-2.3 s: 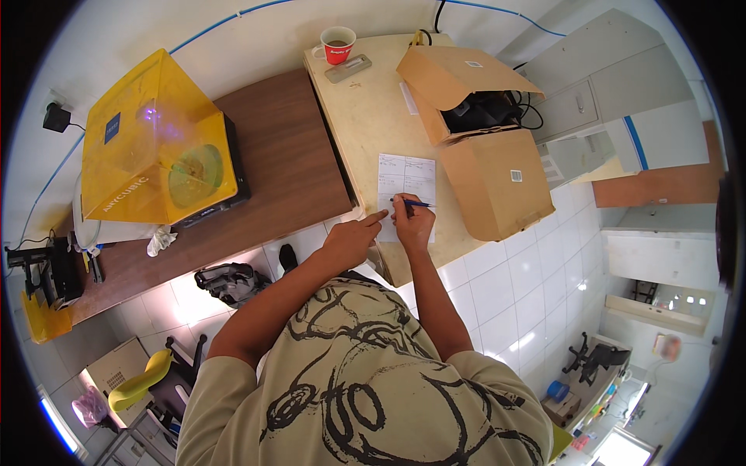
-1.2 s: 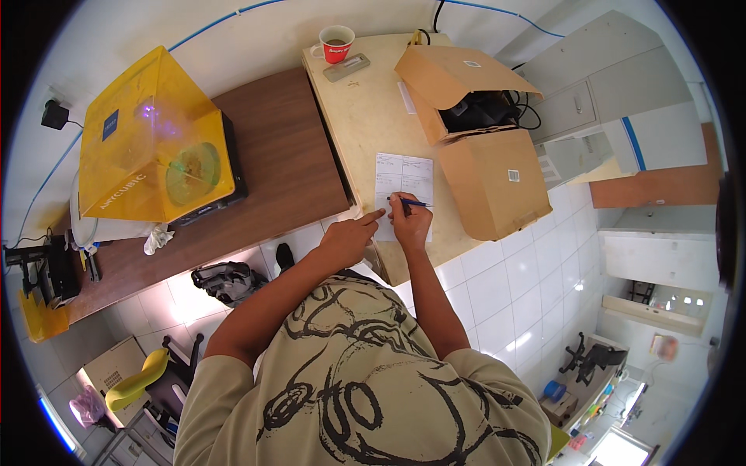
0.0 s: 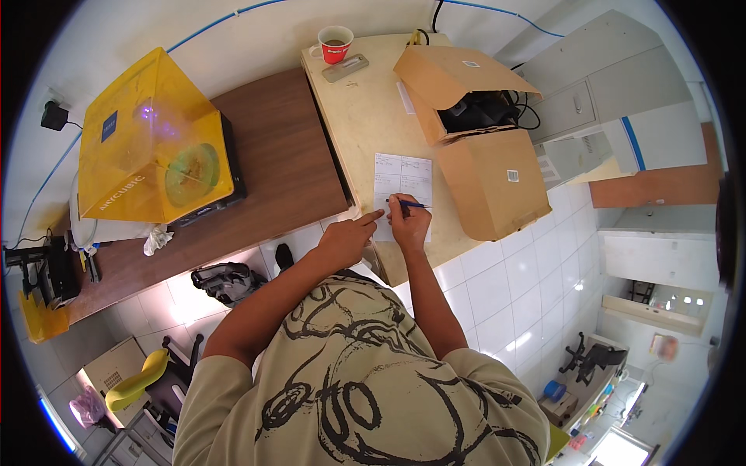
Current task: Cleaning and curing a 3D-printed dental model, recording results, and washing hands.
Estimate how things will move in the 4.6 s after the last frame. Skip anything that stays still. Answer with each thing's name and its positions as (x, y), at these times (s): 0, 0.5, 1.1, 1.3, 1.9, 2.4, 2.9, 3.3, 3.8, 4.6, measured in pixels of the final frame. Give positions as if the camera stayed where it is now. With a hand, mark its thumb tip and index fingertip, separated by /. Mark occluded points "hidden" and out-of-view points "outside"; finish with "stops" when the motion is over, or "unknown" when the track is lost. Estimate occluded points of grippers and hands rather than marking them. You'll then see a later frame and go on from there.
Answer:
blue pen: (410, 204) (442, 211) (417, 228) (418, 231) (418, 235) (417, 230) (414, 220) (409, 226) (393, 236) (415, 219)
left hand: (365, 243)/(368, 234) (376, 218)/(375, 216) (374, 206)/(377, 205) (374, 208)/(377, 207) (375, 211)/(376, 210) (382, 217)/(383, 214) (379, 218)/(379, 214) (381, 221)/(380, 219) (370, 239)/(368, 231) (379, 259)/(381, 236)
right hand: (394, 197)/(394, 199) (425, 204)/(425, 200) (413, 220)/(402, 216) (412, 222)/(401, 217) (410, 225)/(401, 220) (421, 220)/(408, 217) (421, 210)/(403, 210) (415, 218)/(400, 214) (401, 246)/(404, 232) (394, 209)/(394, 205)

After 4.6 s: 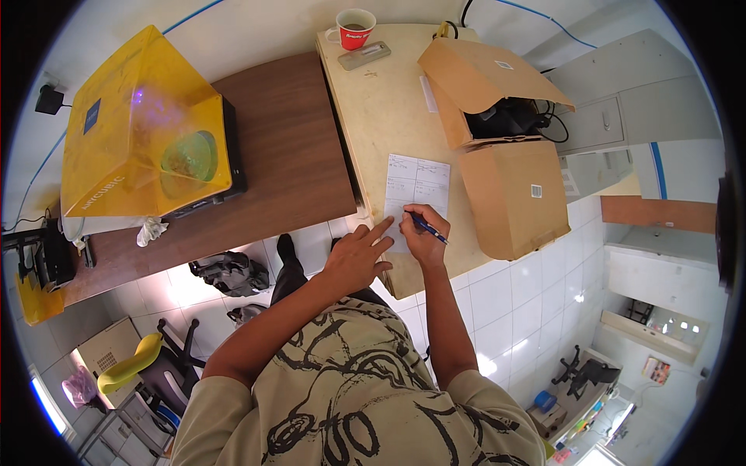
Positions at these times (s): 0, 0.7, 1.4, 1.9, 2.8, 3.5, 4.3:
blue pen: (428, 228) (426, 228) (426, 227) (449, 241) (436, 212) stops
crumpled white tissue: (150, 231) (150, 231) (150, 231) (150, 231) (150, 231) (150, 231) (238, 276)
left hand: (386, 267)/(390, 243) (386, 268)/(388, 244) (384, 267)/(387, 243) (383, 268)/(388, 244) (276, 285)/(274, 279) (228, 325)/(223, 318) (238, 283)/(229, 271)
right hand: (406, 213)/(407, 209) (404, 215)/(406, 211) (406, 215)/(407, 211) (435, 226)/(436, 223) (385, 258)/(387, 259) (402, 238)/(401, 232) (314, 293)/(309, 268)

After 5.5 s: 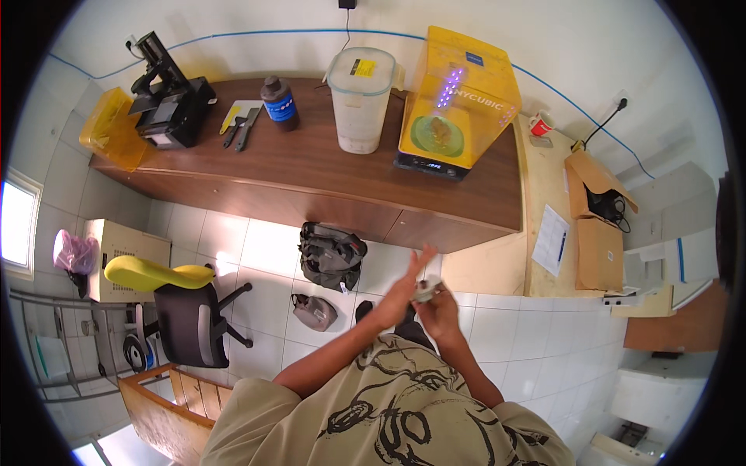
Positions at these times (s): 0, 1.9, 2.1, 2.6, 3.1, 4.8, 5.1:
crumpled white tissue: (427, 289) outside outside outside outside hidden hidden
left hand: (415, 278)/(428, 249) outside outside outside outside (98, 427)/(102, 426) (108, 439)/(113, 441)
right hand: (427, 289)/(430, 276) outside outside outside outside (154, 442)/(154, 434) (152, 442)/(153, 435)

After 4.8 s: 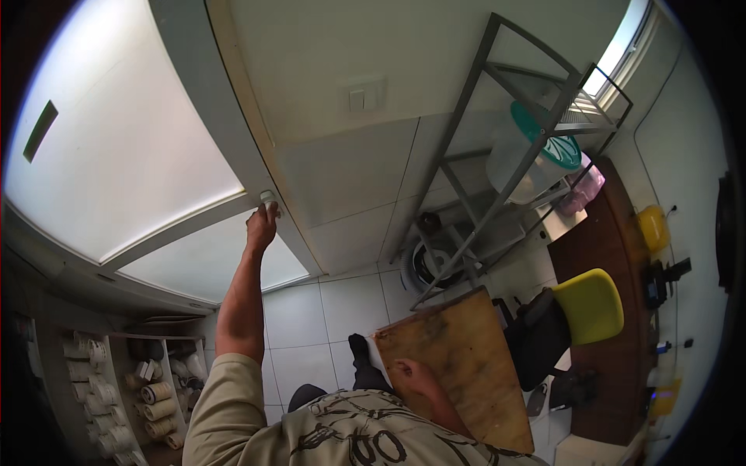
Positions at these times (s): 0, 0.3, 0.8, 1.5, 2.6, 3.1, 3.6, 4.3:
white door with frosted glass panels: (157, 204) (158, 209) (165, 374) (96, 192) stops
left hand: (274, 204)/(271, 209) (267, 237)/(264, 248) (290, 437)/(286, 433) (271, 421)/(273, 420) (141, 183)/(136, 187) (109, 162)/(104, 163) (106, 163)/(104, 166) (127, 181)/(130, 183)
right hand: (391, 372)/(394, 361) (375, 362)/(377, 353) (344, 332)/(343, 326) (217, 287)/(217, 290) (170, 142)/(171, 147) (171, 142)/(169, 147) (132, 175)/(129, 178) (131, 178)/(130, 181)

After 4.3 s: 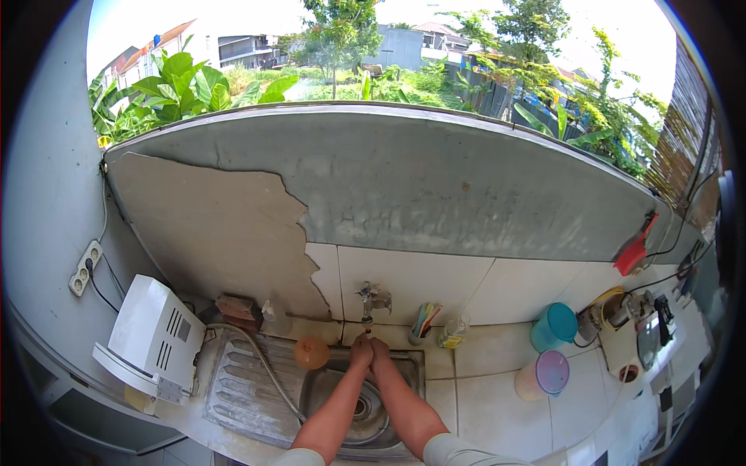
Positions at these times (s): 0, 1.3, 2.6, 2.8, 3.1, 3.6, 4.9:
left hand: (366, 335)/(369, 336) (355, 309)/(345, 298) (443, 333)/(458, 334) (438, 330)/(453, 332) (436, 332)/(448, 335) (441, 331)/(453, 334) (384, 377)/(381, 379)
right hand: (373, 341)/(366, 341) (367, 355)/(363, 353) (470, 316)/(470, 319) (457, 321)/(459, 324) (454, 327)/(459, 332) (457, 326)/(459, 327) (403, 380)/(382, 382)

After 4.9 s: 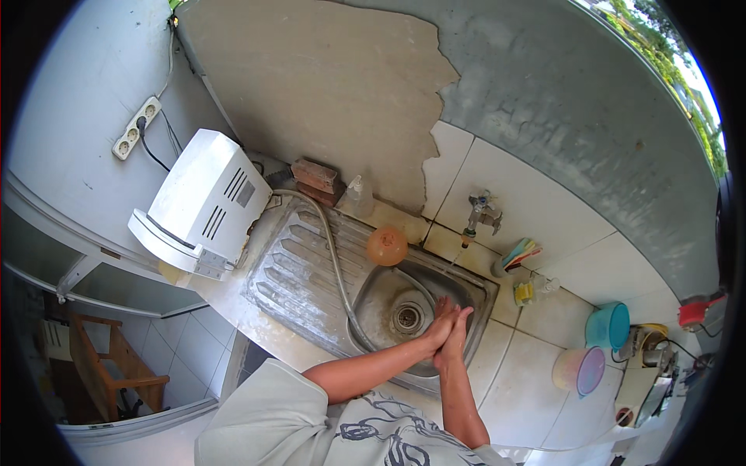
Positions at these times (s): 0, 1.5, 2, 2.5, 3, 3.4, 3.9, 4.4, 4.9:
left hand: (456, 299)/(448, 298) (476, 321)/(474, 297) (476, 315)/(479, 297) (476, 305)/(484, 280) (473, 294)/(483, 277) (449, 288)/(483, 289) (464, 299)/(466, 297) (469, 321)/(471, 302) (455, 310)/(470, 278)
right hand: (477, 312)/(451, 302) (489, 300)/(472, 289) (482, 297)/(474, 283) (460, 302)/(464, 283) (449, 314)/(454, 285) (465, 300)/(466, 291) (476, 298)/(473, 291) (477, 300)/(472, 290) (433, 297)/(441, 292)

